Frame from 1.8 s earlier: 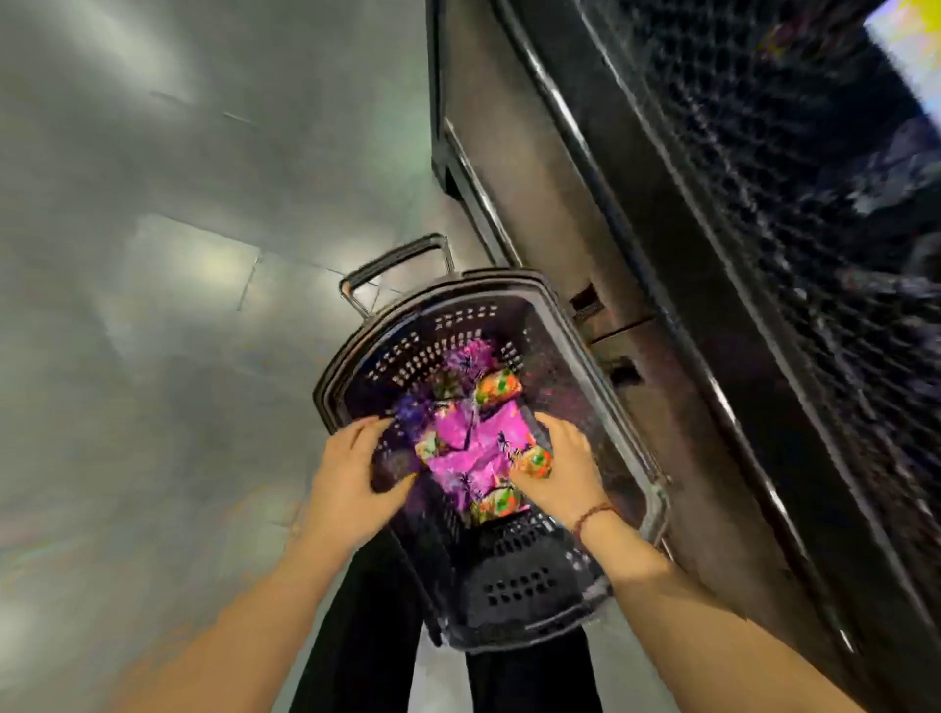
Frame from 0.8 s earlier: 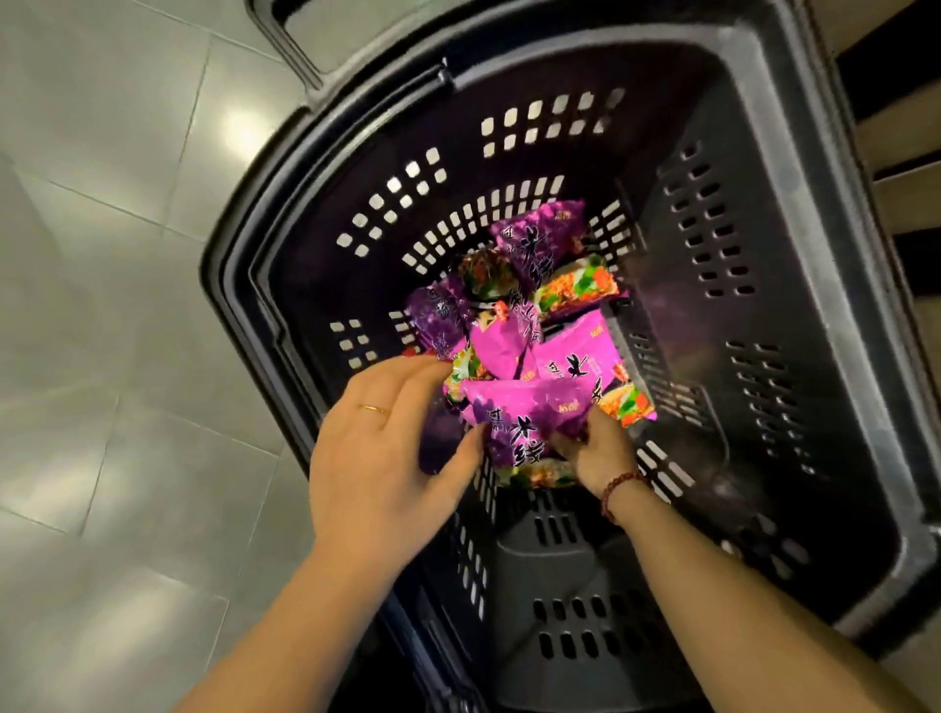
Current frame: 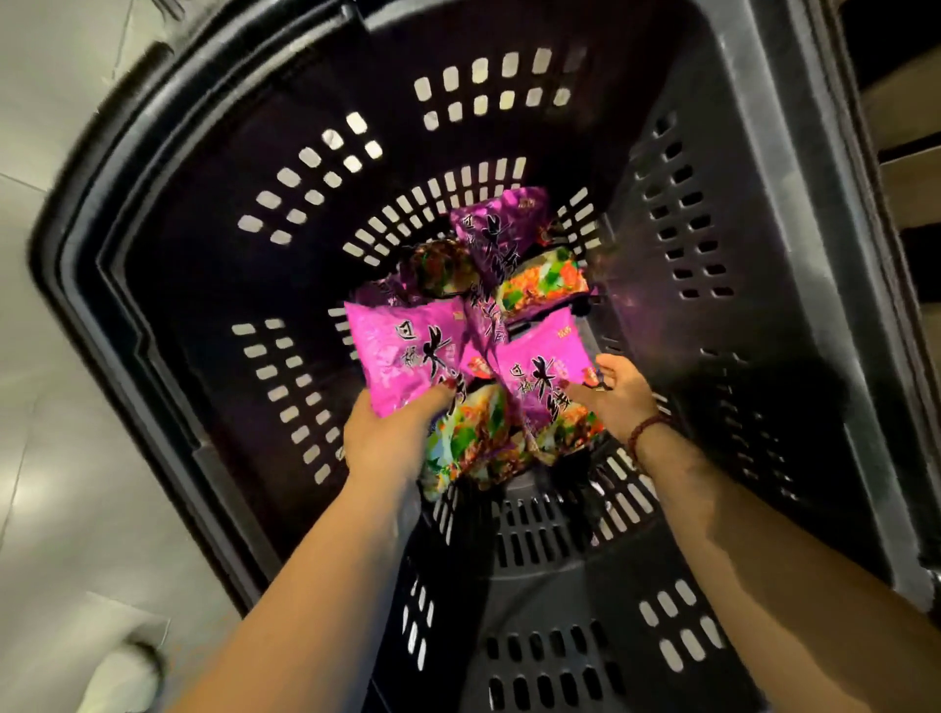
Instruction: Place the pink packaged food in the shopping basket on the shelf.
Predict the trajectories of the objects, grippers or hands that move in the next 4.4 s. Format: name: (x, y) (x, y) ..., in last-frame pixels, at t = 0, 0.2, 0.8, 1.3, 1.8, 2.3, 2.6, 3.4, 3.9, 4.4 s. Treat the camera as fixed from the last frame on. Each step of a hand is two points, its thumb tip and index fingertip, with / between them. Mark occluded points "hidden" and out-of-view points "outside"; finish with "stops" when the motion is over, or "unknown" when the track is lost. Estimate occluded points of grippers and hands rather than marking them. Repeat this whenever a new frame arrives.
pink rice noodle packet: (426, 379) (429, 384) (431, 399) hidden hidden hidden hidden hidden hidden hidden
pink rice noodle packet: (550, 385) (547, 382) (610, 407) hidden hidden hidden hidden hidden hidden hidden
left hand: (453, 391)/(428, 381) (461, 396)/(430, 390) (460, 448)/(404, 392) unknown
right hand: (564, 389)/(589, 372) (526, 399)/(570, 375) (567, 444)/(594, 417) unknown

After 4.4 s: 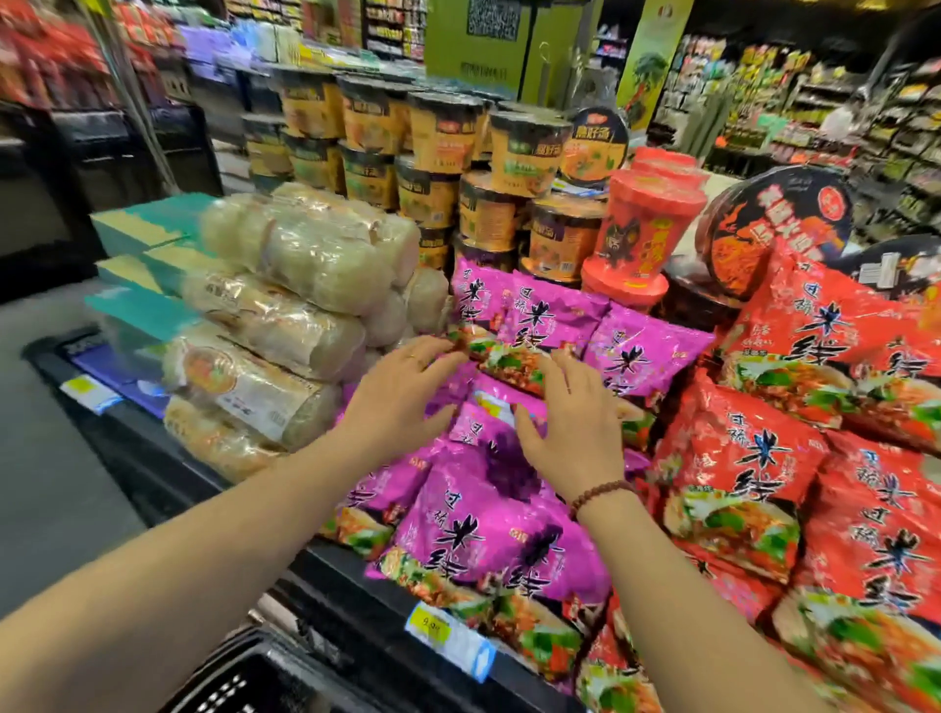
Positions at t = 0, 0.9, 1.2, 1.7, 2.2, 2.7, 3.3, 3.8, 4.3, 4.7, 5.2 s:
pink rice noodle packet: outside outside outside outside outside outside outside outside outside outside (232, 671)
left hand: (453, 412)/(453, 370) outside outside outside outside outside outside outside outside outside outside
right hand: (519, 408)/(540, 365) (211, 702)/(212, 639) outside/(181, 689) outside outside outside outside outside outside outside (238, 688)/(263, 655)

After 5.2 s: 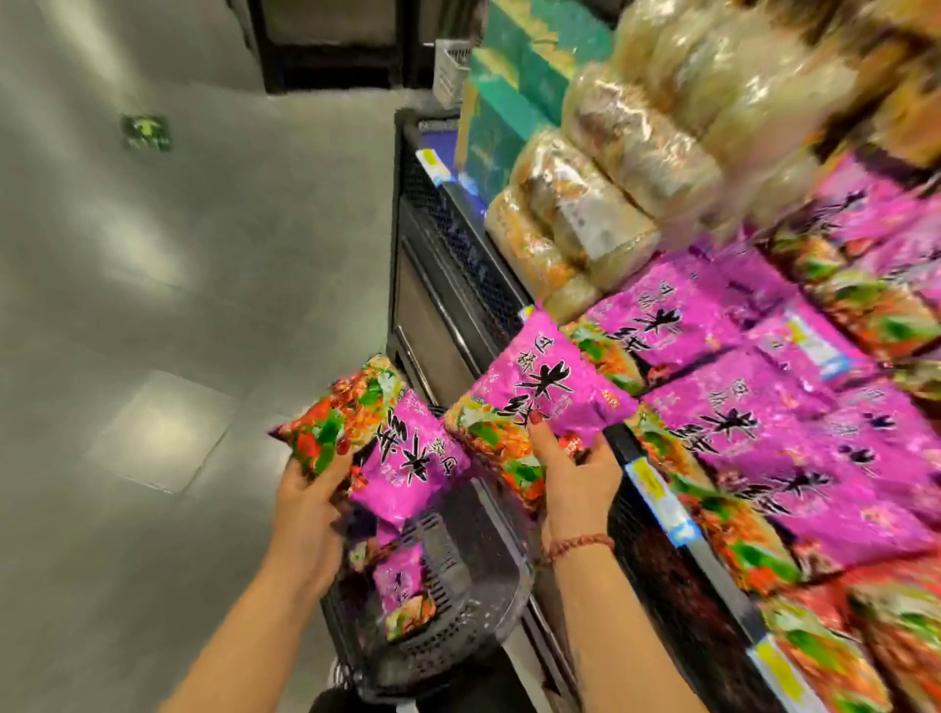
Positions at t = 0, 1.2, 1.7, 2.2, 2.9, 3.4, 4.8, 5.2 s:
pink rice noodle packet: (375, 444) (530, 331) (576, 307) (777, 250) outside (940, 292) hidden hidden
pink rice noodle packet: (537, 404) (847, 208) (848, 212) (886, 217) (886, 217) (886, 217) hidden hidden
left hand: (353, 456)/(347, 431) (524, 334)/(503, 327) (558, 317)/(546, 304) (719, 280)/(719, 264) (775, 434)/(764, 372) (768, 427)/(765, 372) (346, 477)/(332, 455) (358, 539)/(347, 527)
right hand: (525, 420)/(547, 411) (815, 234)/(924, 221) (766, 244)/(812, 199) (799, 290)/(762, 296) (916, 300)/outside (829, 314)/(875, 260) (432, 471)/(442, 435) (412, 541)/(424, 518)

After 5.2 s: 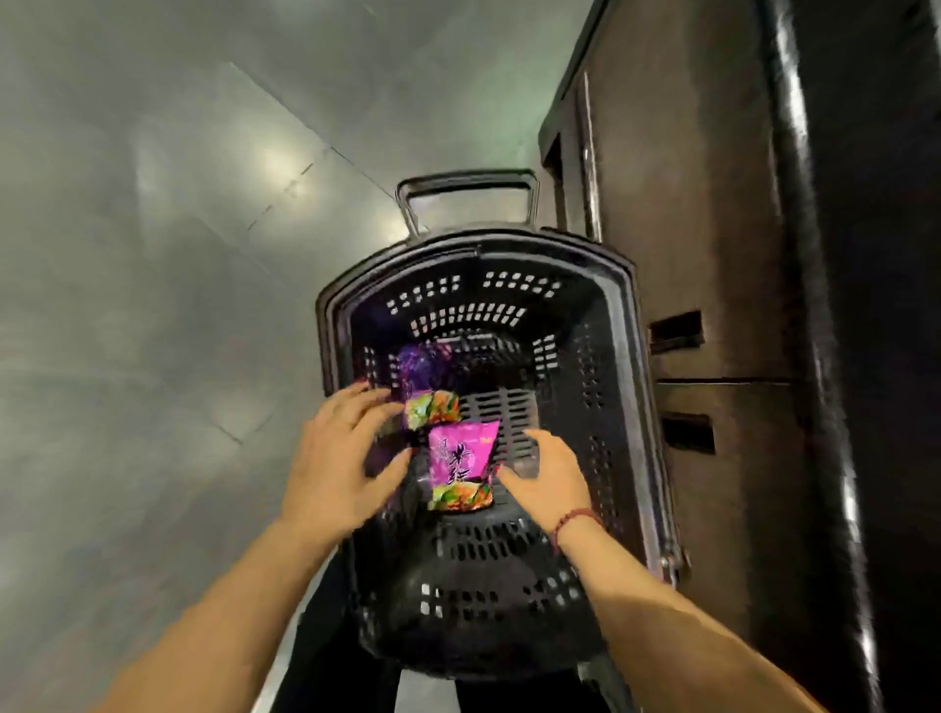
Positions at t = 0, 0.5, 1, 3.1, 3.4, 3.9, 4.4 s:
pink rice noodle packet: (462, 465) (461, 462) (465, 470) (456, 458) (466, 476) (371, 556) hidden
pink rice noodle packet: (428, 385) (428, 385) (428, 385) (431, 382) (467, 359) (695, 502) hidden
left hand: (410, 451)/(400, 414) (392, 429)/(390, 414) (380, 451)/(378, 436) (472, 452)/(449, 442) (482, 500)/(460, 473) (366, 641)/(331, 520) unknown
right hand: (495, 465)/(523, 429) (466, 470)/(485, 452) (470, 468)/(473, 462) (439, 393)/(454, 389) (467, 382)/(475, 367) (636, 531)/(686, 510) unknown

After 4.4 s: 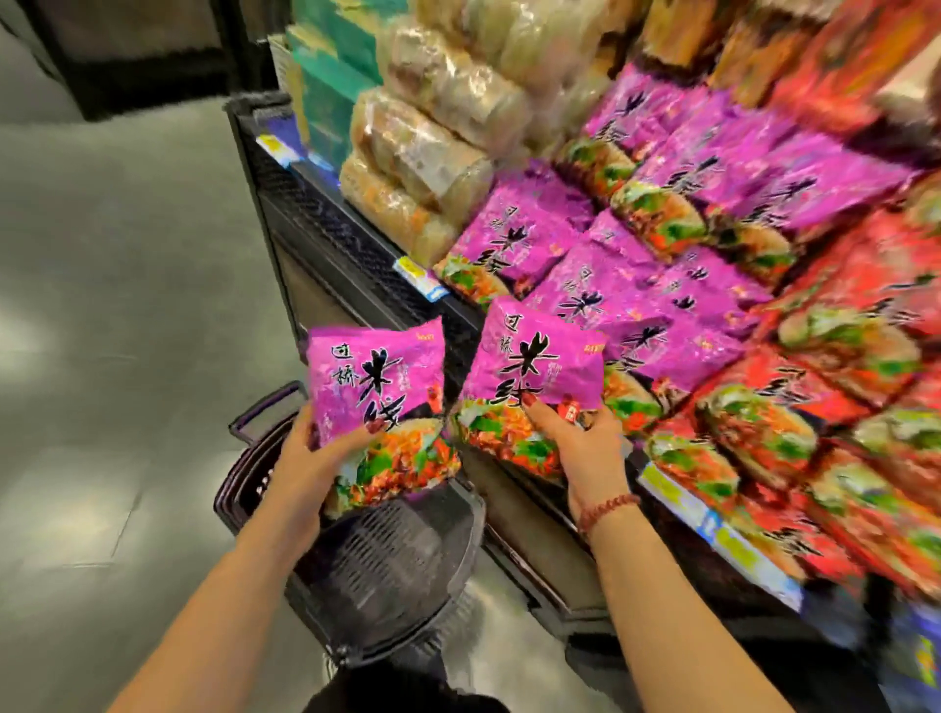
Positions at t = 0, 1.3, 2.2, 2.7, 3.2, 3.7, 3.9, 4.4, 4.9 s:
pink rice noodle packet: (382, 412) (620, 161) (614, 182) (605, 143) (599, 147) (602, 163) (602, 165) (607, 162) (585, 159)
pink rice noodle packet: (529, 385) (810, 226) (780, 222) (773, 228) (773, 236) stops
pink rice noodle packet: hidden hidden hidden hidden (658, 44) (635, 88) (636, 83) (651, 68) (655, 76)
left hand: (381, 440)/(356, 395) (607, 174)/(599, 136) (594, 184)/(600, 156) (594, 132)/(583, 112) (594, 166)/(593, 84) (583, 237)/(620, 136) (582, 238)/(612, 131) (586, 229)/(608, 142) (673, 166)/(695, 125)
right hand: (522, 407)/(542, 386) (792, 236)/(825, 236) (753, 228)/(830, 193) (737, 229)/(802, 209) (674, 117)/(697, 85) (647, 97)/(652, 101) (648, 91)/(658, 88) (678, 67)/(677, 47) (667, 201)/(711, 172)

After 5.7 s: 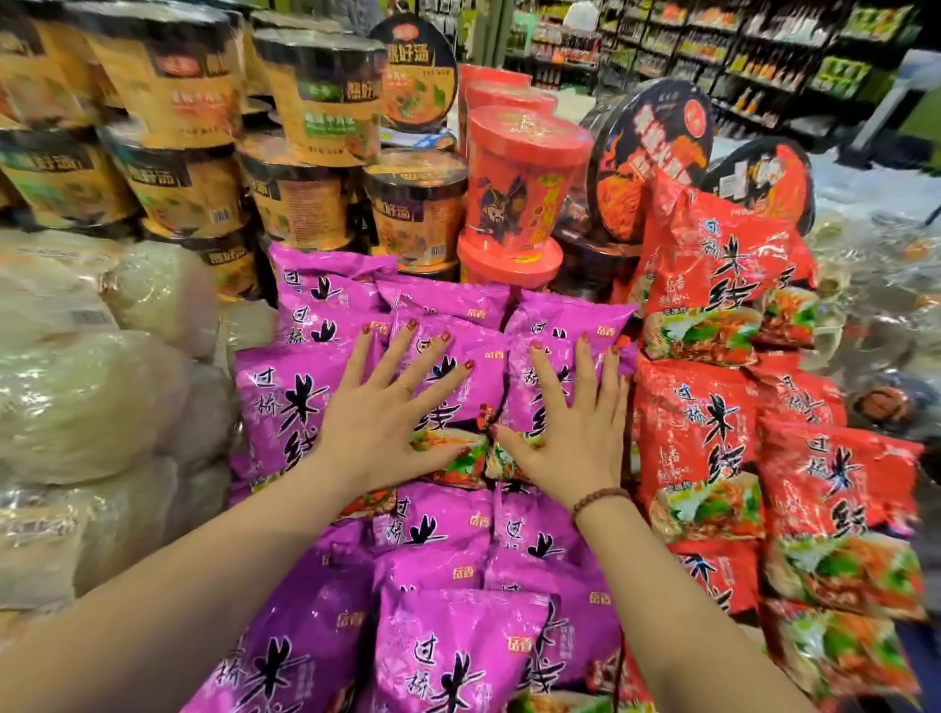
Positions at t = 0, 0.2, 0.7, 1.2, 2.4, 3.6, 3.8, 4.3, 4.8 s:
pink rice noodle packet: (298, 419) (298, 419) (298, 419) (298, 419) (298, 419) (323, 387) (319, 427) stops
left hand: (461, 441)/(459, 366) (461, 444)/(462, 366) (297, 643)/(286, 566) (327, 689)/(307, 602) (340, 562)/(349, 538) (362, 453)/(326, 370) (355, 480)/(329, 412) outside/(466, 615) (624, 673)/(626, 594)
right hand: (499, 421)/(540, 347) (499, 423)/(539, 348) (471, 687)/(496, 588) outside/(359, 646) (439, 559)/(454, 552) outside/(383, 597) outside/(417, 605) (533, 685)/(549, 602) (667, 639)/(688, 577)

